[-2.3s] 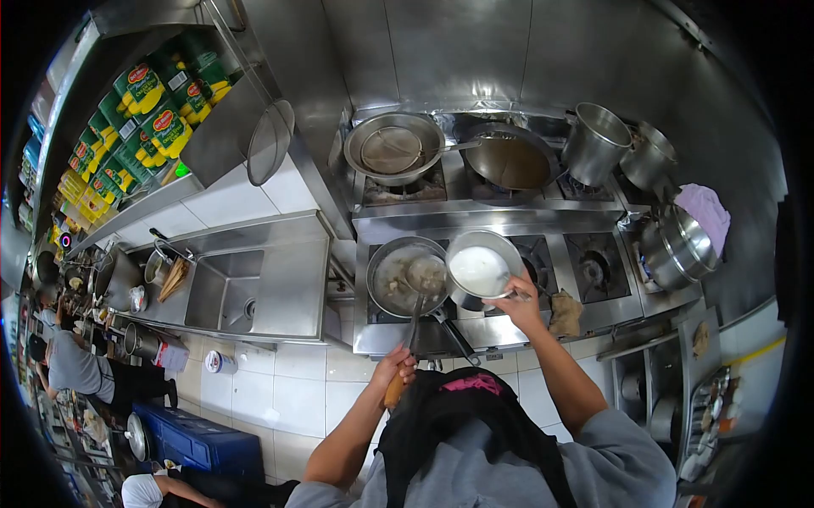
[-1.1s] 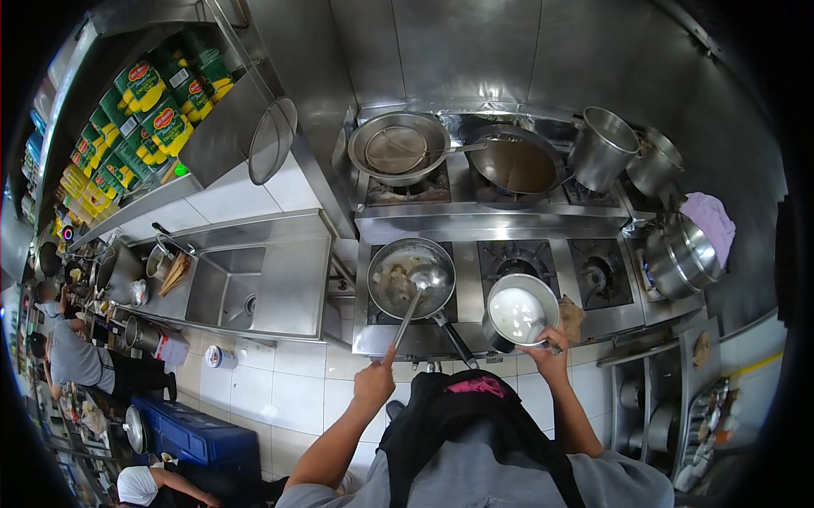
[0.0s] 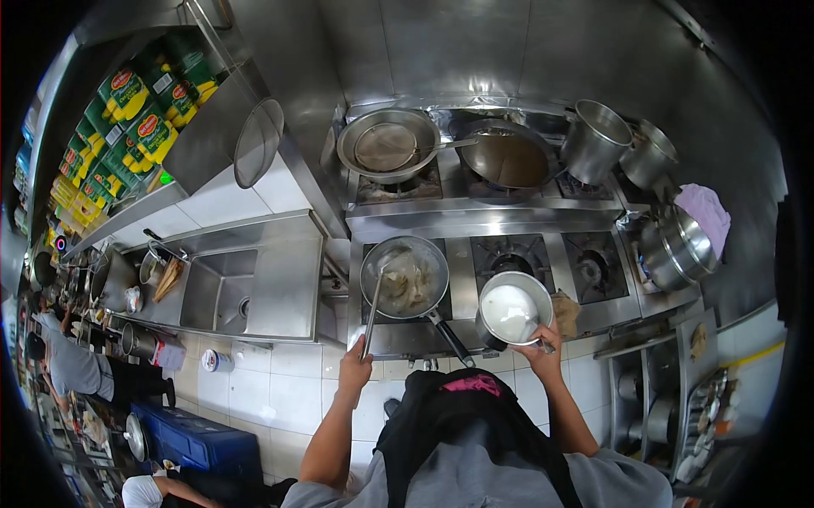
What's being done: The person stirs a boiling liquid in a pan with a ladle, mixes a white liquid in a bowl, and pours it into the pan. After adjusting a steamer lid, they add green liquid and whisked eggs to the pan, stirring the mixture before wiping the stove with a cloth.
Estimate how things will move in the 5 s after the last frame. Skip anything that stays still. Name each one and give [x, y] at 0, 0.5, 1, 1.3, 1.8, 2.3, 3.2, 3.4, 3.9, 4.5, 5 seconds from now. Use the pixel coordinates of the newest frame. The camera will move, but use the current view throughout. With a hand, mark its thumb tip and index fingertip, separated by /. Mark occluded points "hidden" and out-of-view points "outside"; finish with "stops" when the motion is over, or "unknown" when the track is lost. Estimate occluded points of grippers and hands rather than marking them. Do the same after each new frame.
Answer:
metal ladle with wooden handle: [373, 311] [401, 332] [377, 330] [395, 318] [384, 340] [389, 319] [389, 305] [401, 311] [354, 330] [371, 308] [381, 341]
steel bowl of white liquid: [514, 309] [524, 311] [524, 311] [523, 310] [524, 314] [519, 313] [517, 308] [510, 304] [487, 286] [448, 239] [430, 239]
left hand: [370, 354]/[364, 332] [385, 354]/[384, 361] [380, 360]/[372, 340] [394, 358]/[391, 341] [374, 355]/[380, 353] [394, 348]/[386, 333] [382, 342]/[377, 320] [380, 358]/[381, 332] [318, 370]/[324, 351] [362, 348]/[358, 328] [368, 358]/[367, 362]
right hand: [511, 343]/[532, 339] [519, 345]/[540, 340] [519, 346]/[537, 340] [519, 347]/[538, 341] [519, 352]/[537, 346] [516, 347]/[534, 342] [515, 341]/[533, 338] [508, 339]/[526, 332] [491, 319]/[510, 309] [461, 270]/[475, 254] [449, 266]/[460, 249]

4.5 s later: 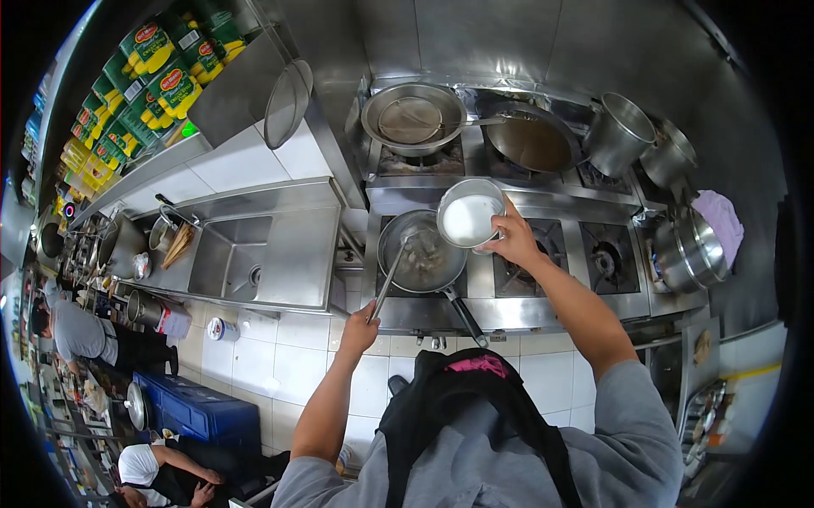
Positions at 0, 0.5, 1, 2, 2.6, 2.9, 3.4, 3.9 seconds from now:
metal ladle with wooden handle: [388, 279] [397, 312] [390, 293] [402, 285] [391, 305] [391, 291] [401, 305] [420, 298]
steel bowl of white liquid: [472, 213] [454, 212] [458, 212] [466, 215] stops
left hand: [376, 319]/[373, 299] [382, 329]/[381, 334] [395, 332]/[385, 313] [408, 317]/[397, 299] [388, 332]/[385, 317] [397, 326]/[386, 304] [400, 324]/[400, 314] [417, 324]/[413, 310]
right hand: [483, 246]/[499, 230] [471, 241]/[483, 224] [473, 243]/[488, 226] [478, 246]/[493, 232] stops

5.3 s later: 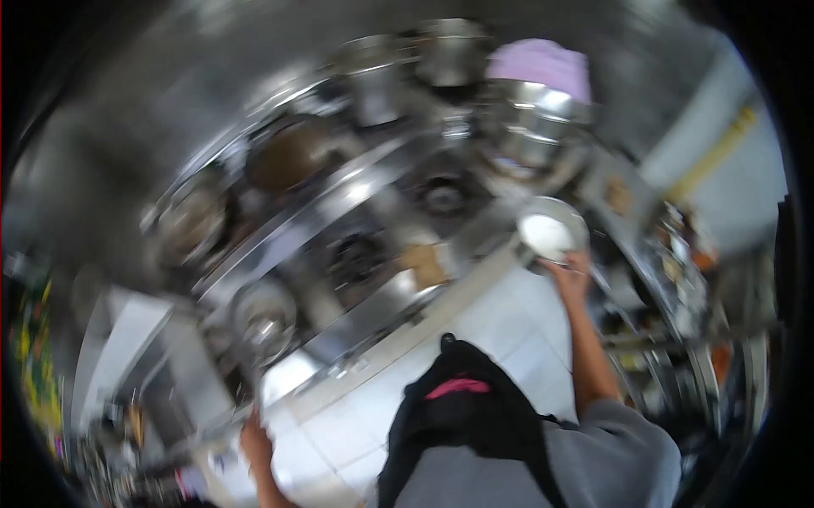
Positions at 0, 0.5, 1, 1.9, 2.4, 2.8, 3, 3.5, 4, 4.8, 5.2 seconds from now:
metal ladle with wooden handle: [258, 378] [276, 352] [285, 319] [279, 338] [291, 337] [287, 347] [289, 344] [287, 344] [288, 356] [289, 349] [279, 351]
steel bowl of white liquid: [549, 234] [624, 206] [635, 195] stops
domed steel steamer lid: [538, 102] [538, 102] [538, 102] [538, 102] [535, 96] [553, 70] [552, 74] [537, 94] stops
lilac cloth: [542, 67] [542, 67] [542, 67] [542, 67] [538, 64] [560, 41] [555, 44] [535, 64] stops
left hand: [262, 427]/[254, 405] [288, 402]/[275, 394] [281, 330]/[293, 329] [283, 352]/[286, 351] [295, 353]/[302, 356] [297, 362]/[295, 361] [300, 360]/[302, 360] [300, 361]/[305, 365] [298, 370]/[300, 369] [302, 366]/[299, 360] [310, 378]/[292, 376]
right hand: [544, 261]/[565, 259] [613, 221]/[624, 229] [627, 206]/[632, 213] [598, 95]/[602, 87] [541, 42]/[547, 42] [568, 29]/[573, 29] [564, 29]/[570, 29] [538, 42]/[548, 43] [564, 40]/[574, 47] [595, 97]/[601, 96] [603, 120]/[609, 117]

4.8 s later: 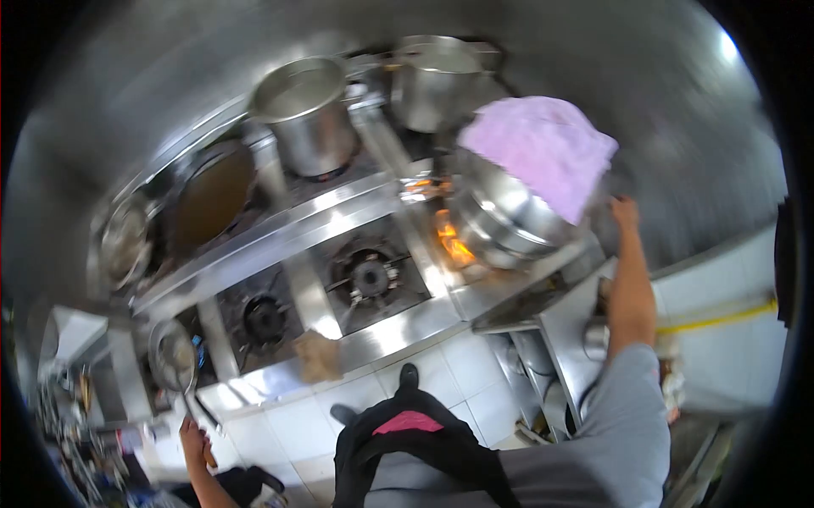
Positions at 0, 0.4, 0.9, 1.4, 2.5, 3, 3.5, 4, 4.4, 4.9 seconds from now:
metal ladle with wooden handle: [186, 400] [163, 409] [142, 406] [137, 435] [142, 423] [133, 426] [130, 414] [135, 420] stops
left hand: [193, 418]/[193, 410] [197, 431]/[186, 422] [181, 422]/[168, 407] [166, 449]/[161, 432] [160, 443]/[164, 446] [157, 420]/[159, 428] [166, 422]/[163, 408] [173, 433]/[169, 418] stops
right hand: [612, 194]/[620, 193] [608, 235]/[618, 230] [441, 411]/[444, 403] [403, 460]/[403, 458] [343, 427]/[344, 427] [353, 450]/[355, 447] [356, 445]/[357, 442] [351, 441]/[352, 438] stops

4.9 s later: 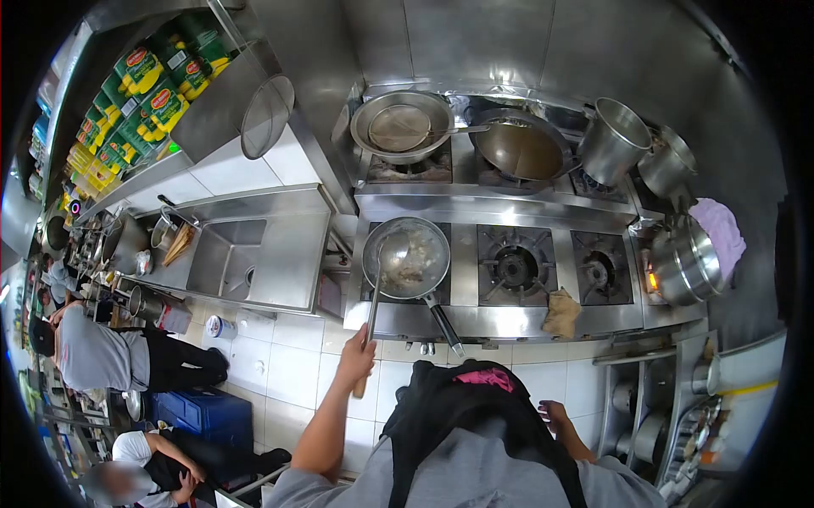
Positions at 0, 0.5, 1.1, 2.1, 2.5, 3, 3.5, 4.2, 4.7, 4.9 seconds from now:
metal ladle with wooden handle: [375, 302] [376, 296] [378, 275] [382, 314] [400, 302] [398, 301] [404, 326] stops
left hand: [376, 341]/[368, 322] [378, 340]/[370, 321] [371, 321]/[364, 299] [382, 341]/[379, 332] [394, 322]/[400, 322] [404, 331]/[395, 319] [323, 458]/[314, 447] outside outside outside
right hand: [543, 399]/[538, 399] [541, 395]/[535, 394] [538, 397]/[533, 397] [539, 390]/[534, 390] [539, 389]/[535, 390] [546, 358]/[545, 360] [489, 366]/[492, 367] [410, 436]/[416, 434] [357, 468]/[360, 465] outside

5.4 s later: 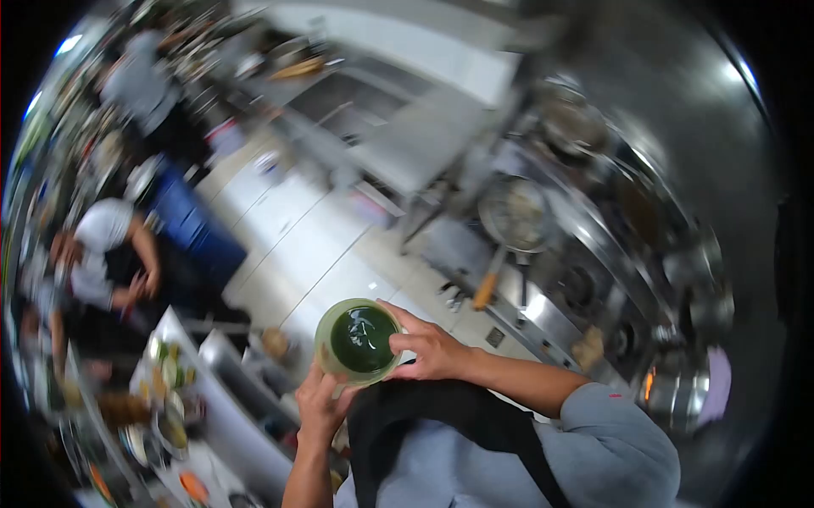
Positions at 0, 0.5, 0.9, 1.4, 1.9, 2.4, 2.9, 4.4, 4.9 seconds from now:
metal ladle with wooden handle: [499, 259] [514, 242] [498, 219] [520, 209] [520, 212] [524, 214] [524, 217] [520, 213] [528, 217]
plastic tub of green liquid: [360, 340] [621, 235] [612, 216] [592, 201] [587, 201] [588, 205] [593, 203] [598, 211] [591, 208]
left hand: [363, 380]/[345, 373] [501, 247]/[502, 258] [478, 247]/[477, 232] [499, 230]/[501, 233] [505, 223]/[509, 229] [508, 225]/[512, 230] [505, 222]/[510, 229] [501, 237]/[500, 238] [507, 230]/[505, 233]
right hand: [390, 372]/[399, 350] [588, 279]/[609, 280] [589, 252]/[605, 251] [573, 239]/[585, 232] [566, 234]/[574, 220] [567, 238]/[574, 226] [570, 238]/[582, 230] [571, 243]/[582, 232] [569, 241]/[574, 226]

